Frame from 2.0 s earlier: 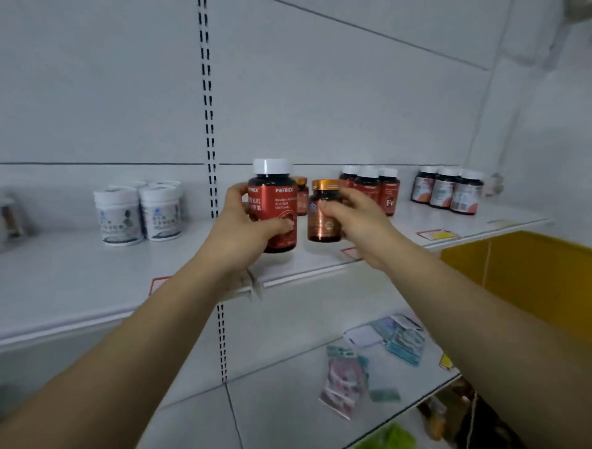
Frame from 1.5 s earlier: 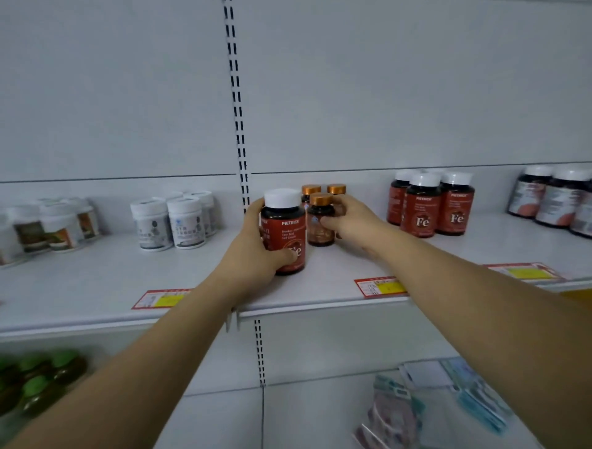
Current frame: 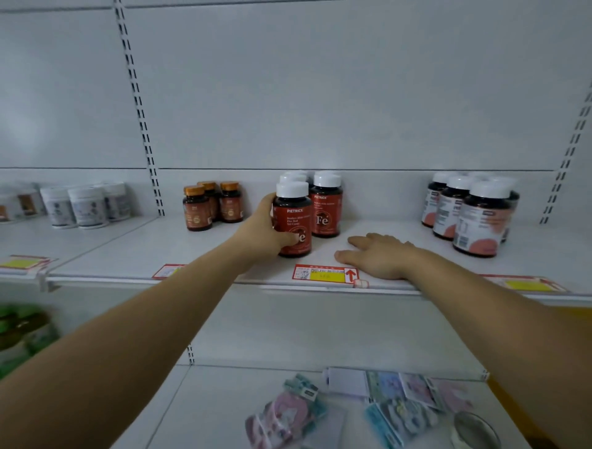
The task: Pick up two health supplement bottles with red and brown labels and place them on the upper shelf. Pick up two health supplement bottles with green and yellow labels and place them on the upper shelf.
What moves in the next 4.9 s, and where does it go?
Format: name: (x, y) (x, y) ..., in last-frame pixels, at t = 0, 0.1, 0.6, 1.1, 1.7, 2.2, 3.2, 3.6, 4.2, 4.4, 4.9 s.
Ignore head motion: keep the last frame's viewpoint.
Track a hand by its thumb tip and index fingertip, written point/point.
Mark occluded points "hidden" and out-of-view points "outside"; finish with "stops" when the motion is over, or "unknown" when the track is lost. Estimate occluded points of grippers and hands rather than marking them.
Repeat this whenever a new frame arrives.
left hand: (301, 235)/(282, 191) (299, 232)/(280, 190) (281, 233)/(260, 191) outside outside outside outside outside outside outside outside
right hand: (334, 252)/(348, 236) (335, 253)/(348, 237) (330, 211)/(350, 194) outside outside outside outside outside outside outside outside

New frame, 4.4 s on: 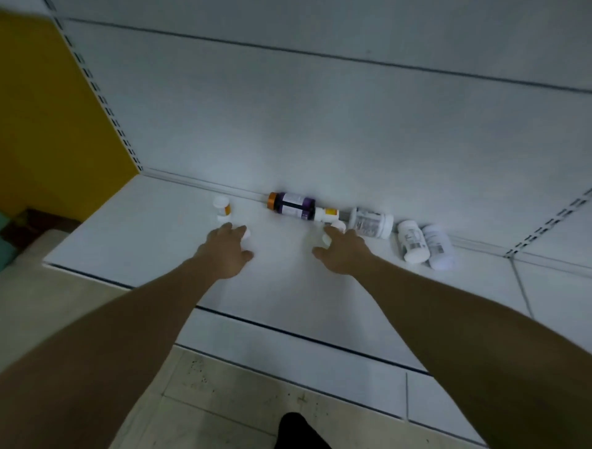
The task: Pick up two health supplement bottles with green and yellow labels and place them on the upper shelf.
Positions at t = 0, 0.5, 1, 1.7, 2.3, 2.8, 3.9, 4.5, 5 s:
small white bottle with green label: (244, 235) (228, 217) hidden hidden hidden hidden hidden outside outside
small white bottle with yellow label: (333, 232) (300, 224) hidden hidden hidden outside hidden outside outside
left hand: (251, 252)/(241, 224) (220, 216)/(237, 187) unknown
right hand: (313, 248)/(327, 226) (307, 221)/(296, 199) unknown

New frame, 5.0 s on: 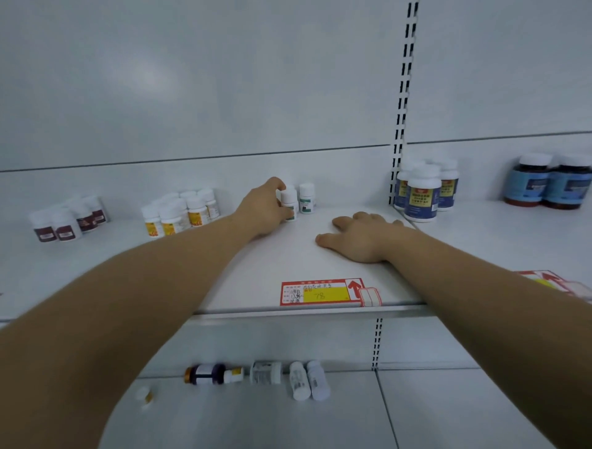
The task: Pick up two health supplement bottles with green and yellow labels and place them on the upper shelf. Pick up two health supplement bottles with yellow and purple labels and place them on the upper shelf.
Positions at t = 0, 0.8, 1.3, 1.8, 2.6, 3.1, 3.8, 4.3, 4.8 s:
small white bottle with yellow label: (144, 395) (144, 395) (144, 395) (140, 399) (86, 437) outside hidden hidden (87, 268)
purple supplement bottle with copper cap: (204, 374) (204, 374) (204, 374) (203, 374) (177, 407) outside hidden outside (238, 238)
left hand: (294, 212)/(285, 191) (64, 369)/(86, 313) outside (121, 426)/(121, 394) (57, 444)/(66, 437) outside unknown
right hand: (317, 235)/(334, 218) (114, 266)/(163, 222) outside/(42, 395) (176, 399)/(195, 377) (140, 425)/(131, 420) outside unknown

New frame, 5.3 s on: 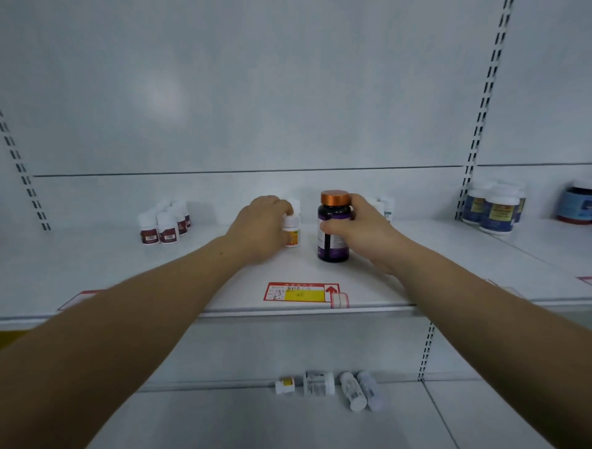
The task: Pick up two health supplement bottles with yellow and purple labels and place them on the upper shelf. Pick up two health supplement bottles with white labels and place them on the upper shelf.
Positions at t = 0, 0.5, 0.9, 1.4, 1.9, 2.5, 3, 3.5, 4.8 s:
small white bottle with yellow label: (290, 231) (298, 218) (292, 227) stops
purple supplement bottle with copper cap: (334, 226) (344, 221) (552, 216) hidden outside outside outside outside hidden
left hand: (293, 230)/(290, 208) (307, 228)/(307, 194) (559, 270)/(547, 225) unknown
right hand: (320, 223)/(328, 198) (332, 215)/(344, 190) (539, 198)/(541, 181) outside outside outside outside outside (445, 423)/(413, 381)

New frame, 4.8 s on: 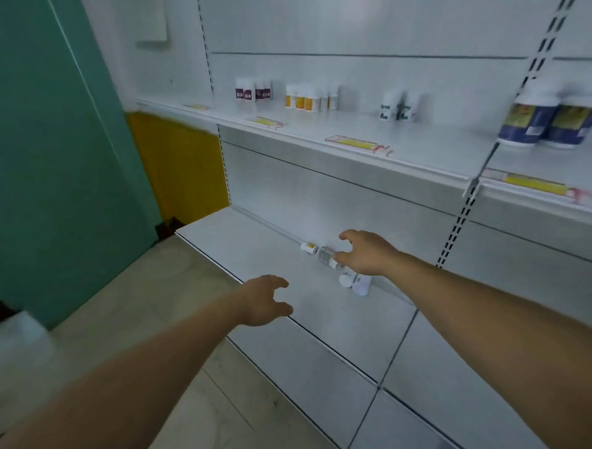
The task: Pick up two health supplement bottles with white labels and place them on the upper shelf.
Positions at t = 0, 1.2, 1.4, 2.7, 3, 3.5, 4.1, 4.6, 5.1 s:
wide white jar with pale gray label: (329, 257) (322, 265) (315, 260) hidden hidden hidden hidden hidden hidden
left hand: (294, 305)/(288, 279) (317, 265)/(329, 253) (315, 261)/(315, 255) unknown
right hand: (331, 254)/(341, 236) (330, 286)/(344, 278) (336, 278)/(346, 277) unknown

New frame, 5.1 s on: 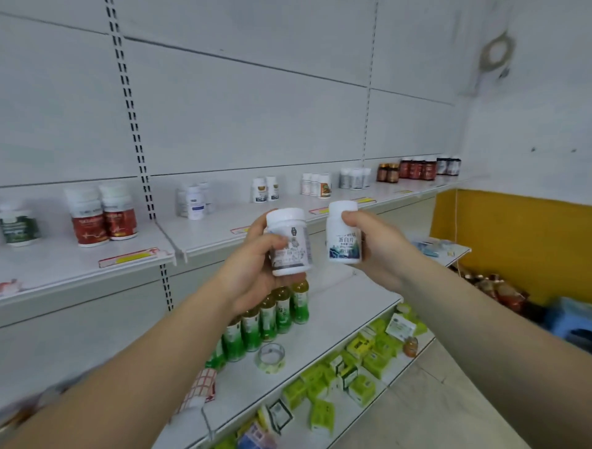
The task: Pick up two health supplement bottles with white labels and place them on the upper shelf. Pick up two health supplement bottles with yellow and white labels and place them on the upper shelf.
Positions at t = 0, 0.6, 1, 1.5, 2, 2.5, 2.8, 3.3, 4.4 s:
wide white jar with pale gray label: (288, 242) (273, 201) (275, 200) (278, 198) (374, 177) (381, 181) (374, 179) (374, 178) hidden
white bottle with teal-patterned label: (343, 231) (298, 193) (272, 195) (269, 191) (270, 191) (270, 191) (270, 191) (270, 191) hidden
left hand: (287, 245)/(289, 212) (278, 207)/(264, 184) (279, 208)/(266, 183) (284, 203)/(267, 180) (375, 184)/(367, 163) (384, 186)/(372, 170) (377, 184)/(363, 167) (378, 182)/(360, 170) (89, 349)/(38, 338)
right hand: (339, 218)/(333, 214) (297, 184)/(295, 179) (274, 193)/(272, 187) (274, 188)/(274, 180) (376, 191)/(369, 180) (388, 188)/(381, 186) (384, 190)/(376, 187) (384, 179)/(380, 174) (20, 277)/outside

